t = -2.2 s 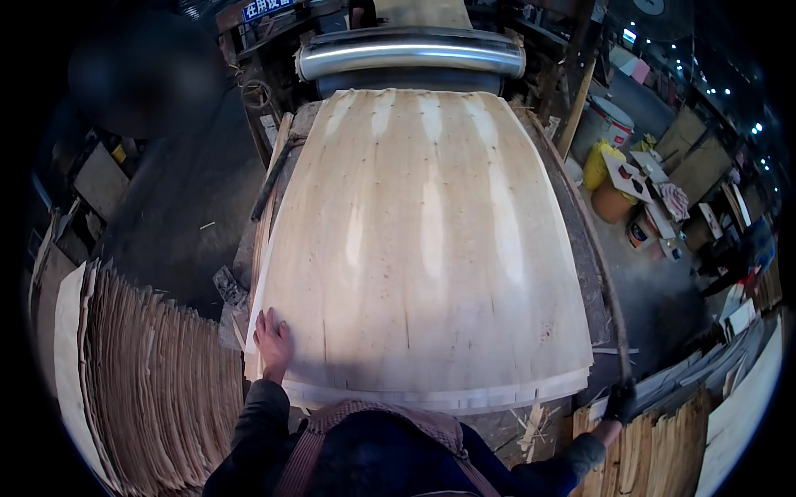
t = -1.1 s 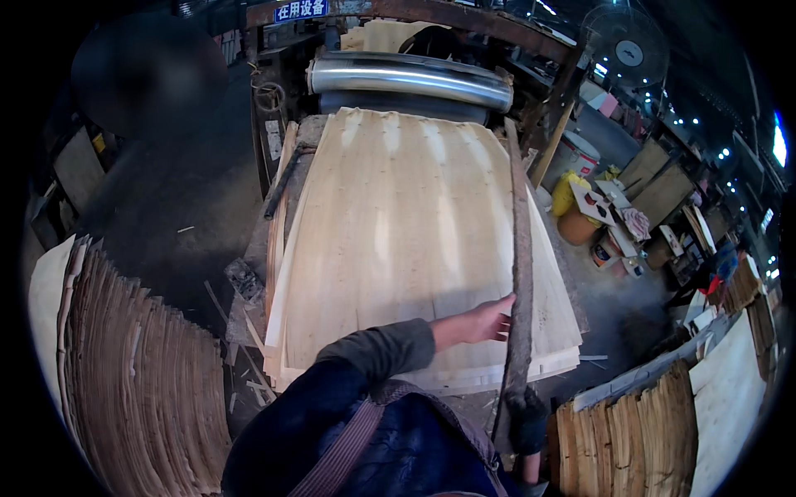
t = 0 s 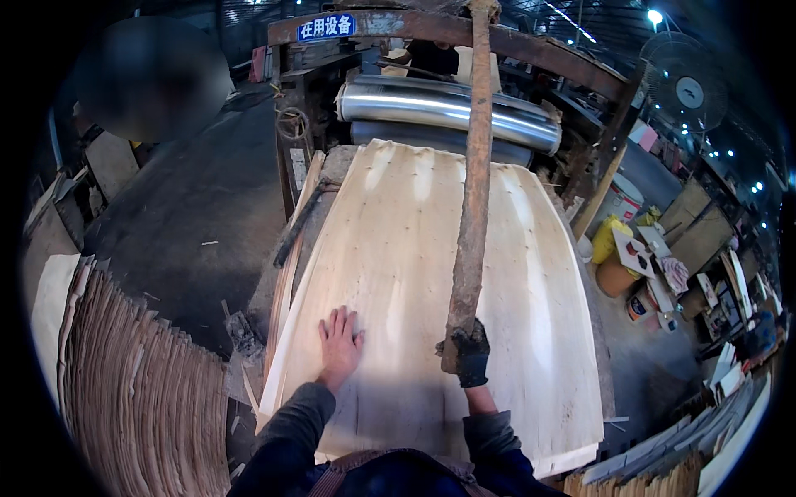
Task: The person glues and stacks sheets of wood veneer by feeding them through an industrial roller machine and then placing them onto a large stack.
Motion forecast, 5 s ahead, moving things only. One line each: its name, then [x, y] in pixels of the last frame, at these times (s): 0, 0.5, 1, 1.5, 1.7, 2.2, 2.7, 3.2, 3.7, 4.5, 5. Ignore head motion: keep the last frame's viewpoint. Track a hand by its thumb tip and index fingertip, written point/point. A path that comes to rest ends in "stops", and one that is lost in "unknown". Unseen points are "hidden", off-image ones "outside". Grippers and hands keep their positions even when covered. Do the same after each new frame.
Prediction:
long wooden stick: [476, 174] [494, 144] [504, 142] [525, 190] [559, 244] [597, 341] [598, 311] [587, 307] [596, 319] stops
veneer sheet with pale stripes: [438, 280] [438, 280] [438, 280] [438, 280] [438, 280] [438, 280] [438, 280] [434, 289] [438, 292] [440, 279] [439, 257]
left hand: [360, 337]/[352, 315] [359, 341]/[352, 320] [360, 338]/[352, 318] [361, 335]/[354, 315] [361, 332]/[354, 313] [345, 344]/[343, 326] [297, 381]/[283, 360] [288, 376]/[275, 360] [285, 379]/[286, 360] [282, 371]/[279, 349] [302, 406]/[281, 385]
right hand: [456, 334]/[464, 317] [480, 245]/[486, 233] [497, 237]/[498, 227] [518, 347]/[522, 330] [539, 435]/[540, 419] [574, 466]/[577, 456] [606, 420]/[609, 416] [611, 421]/[617, 414] [486, 456]/[469, 460] [469, 420]/[458, 433] [465, 393]/[456, 409]

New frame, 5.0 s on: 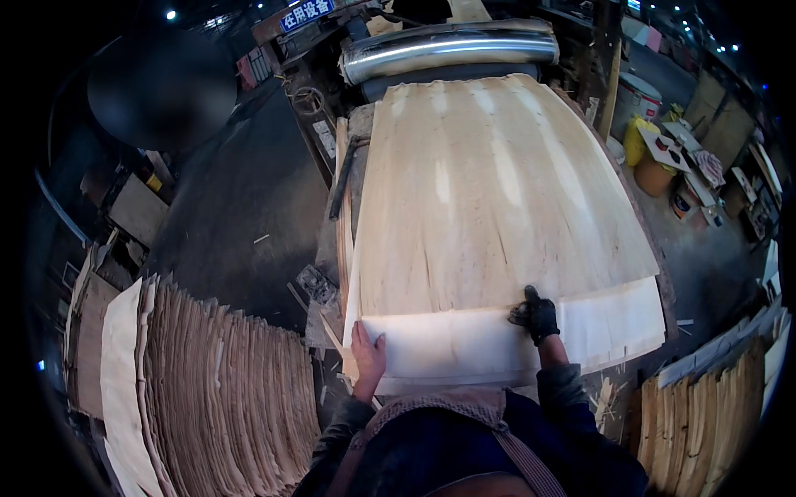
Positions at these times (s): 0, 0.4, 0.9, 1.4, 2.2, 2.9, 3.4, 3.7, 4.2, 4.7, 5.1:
veneer sheet with pale stripes: [479, 180] [480, 179] [481, 183] [479, 178] [471, 183] [477, 174] [485, 139] [483, 120] [430, 93] [430, 93] hidden
white veneer sheet with dark knot: [473, 342] [473, 342] [473, 342] [473, 342] [473, 342] [473, 342] [473, 342] [473, 342] [458, 227] [463, 204] [483, 145]
left hand: [382, 338]/[359, 322] [384, 336]/[359, 320] [389, 335]/[360, 319] [391, 334]/[363, 319] [391, 336]/[362, 320] [366, 332]/[360, 320] [355, 339]/[350, 326] [363, 343]/[358, 330] [367, 345]/[367, 320] [354, 314]/[355, 294] [377, 349]/[354, 330]
right hand: [529, 286]/[524, 304] [521, 295]/[522, 290] [523, 295]/[523, 287] [526, 295]/[524, 290] [526, 292]/[525, 299] [527, 273]/[522, 285] [506, 226]/[502, 235] [490, 205]/[482, 202] [505, 361]/[493, 364] [535, 322]/[527, 336] [513, 220]/[509, 226]

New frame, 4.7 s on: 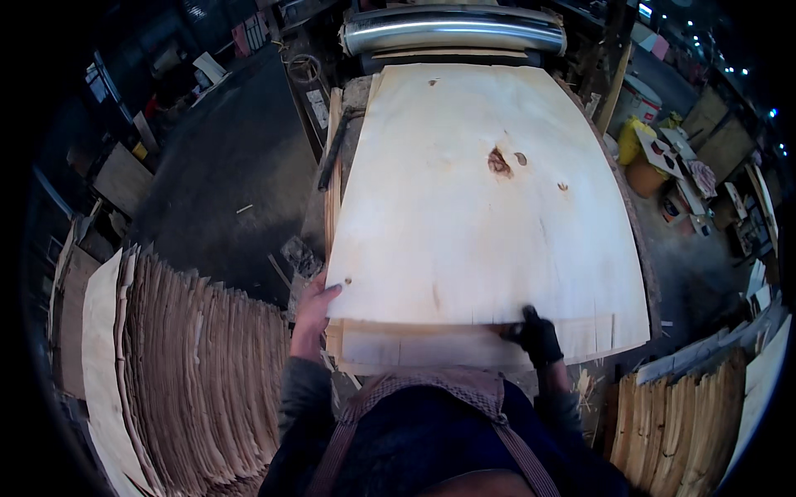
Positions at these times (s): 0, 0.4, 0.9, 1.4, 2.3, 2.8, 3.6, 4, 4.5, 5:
white veneer sheet with dark knot: [473, 180] [486, 125] [464, 72] [464, 72] hidden hidden hidden hidden hidden hidden
white veneer sheet with several knots: [460, 342] [460, 342] [460, 342] [474, 203] [480, 111] [459, 75] hidden hidden hidden hidden
tan veneer sheet with small knots: hidden hidden hidden hidden [473, 262] [469, 209] [483, 137] [466, 86] [466, 86] hidden
tan veneer sheet with small knots: hidden hidden hidden hidden hidden hidden [476, 297] [476, 297] [472, 215] [480, 166]
left hand: [341, 289]/[342, 268] [361, 326]/[338, 305] [352, 325]/[347, 306] [333, 317]/[331, 286] [362, 325]/[340, 306] [344, 301]/[343, 278] [361, 317]/[341, 297] [365, 324]/[344, 303] [355, 311]/[348, 280] [353, 315]/[333, 294]
right hand: [525, 308]/[515, 321] [508, 203]/[504, 209] [476, 255]/[464, 254] [528, 355]/[517, 367] [511, 190]/[499, 188] [506, 343]/[489, 346] [526, 231]/[525, 238] [493, 232]/[484, 225] [530, 365]/[511, 370] [515, 286]/[512, 284]

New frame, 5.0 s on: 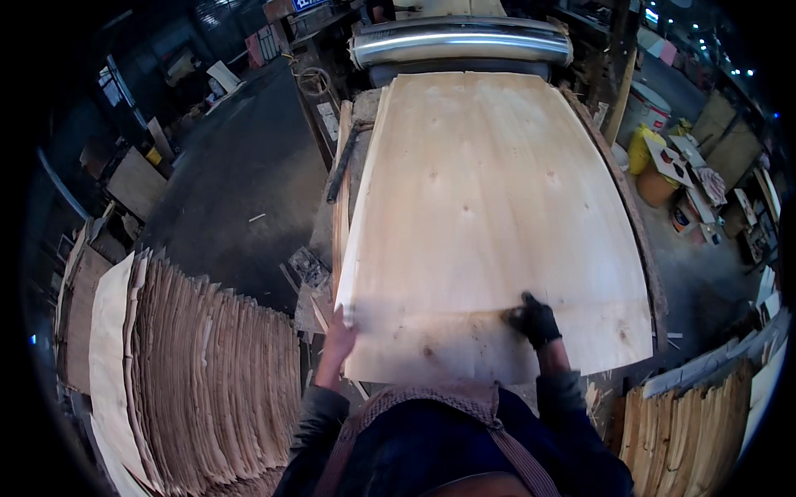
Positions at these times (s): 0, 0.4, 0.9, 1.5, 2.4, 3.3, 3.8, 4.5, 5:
tan veneer sheet with small knots: [481, 180] [480, 130] [464, 94] hidden hidden hidden hidden hidden hidden
veneer sheet with gray streak: [479, 342] [479, 342] [476, 228] [480, 186] [459, 98] hidden hidden hidden hidden
veneer sheet with wavy grain: hidden hidden hidden [478, 349] [472, 235] [478, 160] [475, 111] [475, 111] hidden
veneer sheet with peaked grain: hidden hidden hidden hidden hidden [479, 318] [479, 318] [464, 227] [489, 172]
left hand: [357, 325]/[339, 304] [369, 345]/[349, 320] [360, 341]/[354, 313] [364, 329]/[343, 308] [351, 330]/[350, 308] [367, 340]/[341, 318] [360, 333]/[343, 315] [352, 324]/[350, 306] [354, 331]/[335, 310]
right hand: [519, 299]/[515, 297] [512, 219]/[504, 215] [504, 364]/[485, 364] [522, 313]/[517, 320] [498, 348]/[479, 345] [514, 251]/[514, 256] [482, 297]/[472, 287] [517, 382]/[516, 380] [515, 280]/[513, 282]

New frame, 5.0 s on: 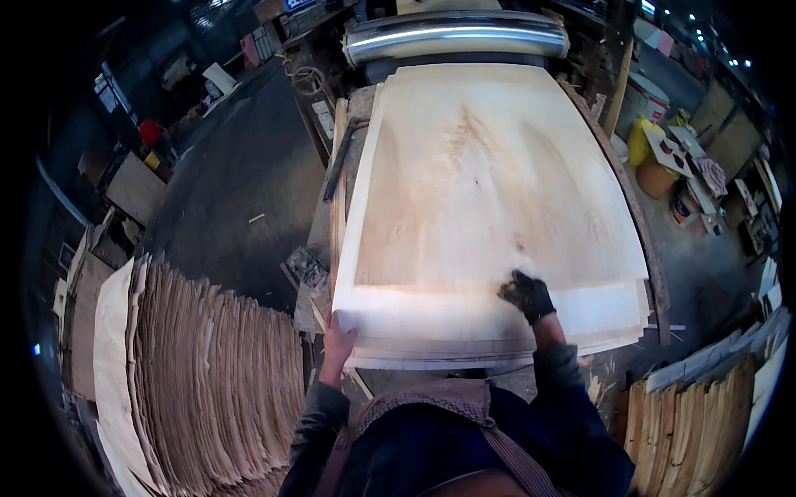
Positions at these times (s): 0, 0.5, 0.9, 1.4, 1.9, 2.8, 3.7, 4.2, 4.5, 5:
veneer sheet with peaked grain: [483, 168] [465, 78] [465, 78] [465, 78] hidden hidden hidden hidden hidden hidden
plain white veneer sheet: [473, 313] [473, 313] [475, 213] [477, 185] [477, 131] [454, 73] hidden hidden hidden hidden
tan veneer sheet with dark knots: hidden hidden hidden [464, 335] [464, 335] [463, 204] [476, 128] [441, 83] [441, 83] hidden
pale veneer sheet with fine cracks: hidden hidden hidden hidden hidden hidden [476, 266] [477, 217] [472, 207] [469, 168]
left hand: [354, 330]/[334, 309] [342, 327]/[337, 314] [322, 315]/[320, 298] [326, 317]/[318, 301] [351, 333]/[334, 316] [312, 304]/[307, 281] [354, 332]/[342, 310] [354, 326]/[345, 307] [361, 326]/[344, 306] [362, 324]/[347, 307]
right hand: [514, 276]/[513, 277] [491, 234]/[483, 229] [476, 331]/[463, 338] [516, 301]/[510, 310] [504, 218]/[497, 214] [499, 340]/[492, 342] [489, 259]/[480, 250] [505, 347]/[491, 352] [513, 337]/[506, 338] [514, 270]/[511, 275]

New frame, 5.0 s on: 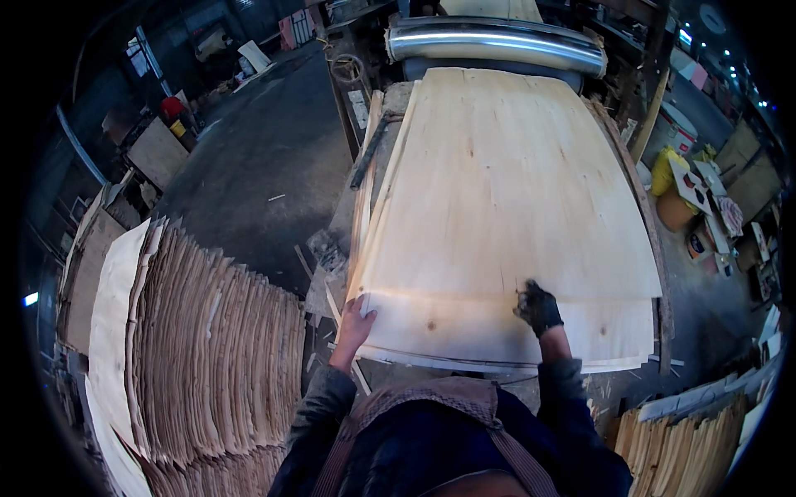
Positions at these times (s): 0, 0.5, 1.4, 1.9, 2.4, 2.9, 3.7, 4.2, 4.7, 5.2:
pale veneer sheet with fine cracks: [500, 174] [510, 132] [510, 132] hidden hidden hidden hidden hidden hidden hidden
pale veneer sheet with small knots: [485, 329] [485, 329] [498, 217] [506, 181] [514, 133] [514, 133] hidden hidden hidden hidden
pale veneer sheet with brown spots: hidden hidden hidden [486, 331] [486, 331] [495, 221] [518, 152] [491, 101] [491, 101] hidden
brown-streaked veneer sheet: hidden hidden hidden hidden hidden hidden [521, 260] [521, 260] [471, 212] [507, 176]
left hand: [373, 314]/[360, 295] [365, 316]/[348, 294] [360, 309]/[358, 296] [369, 312]/[354, 297] [368, 318]/[354, 298] [351, 302]/[354, 277] [375, 323]/[353, 298] [367, 315]/[364, 300] [350, 294]/[354, 281] [359, 307]/[349, 295]
right hand: [531, 280]/[526, 285] [510, 241]/[500, 233] [515, 356]/[504, 363] [516, 304]/[512, 303] [500, 251]/[494, 245] [495, 354]/[487, 359] [527, 235]/[523, 235] [498, 311]/[486, 302] [519, 339]/[510, 343] [522, 307]/[518, 315]

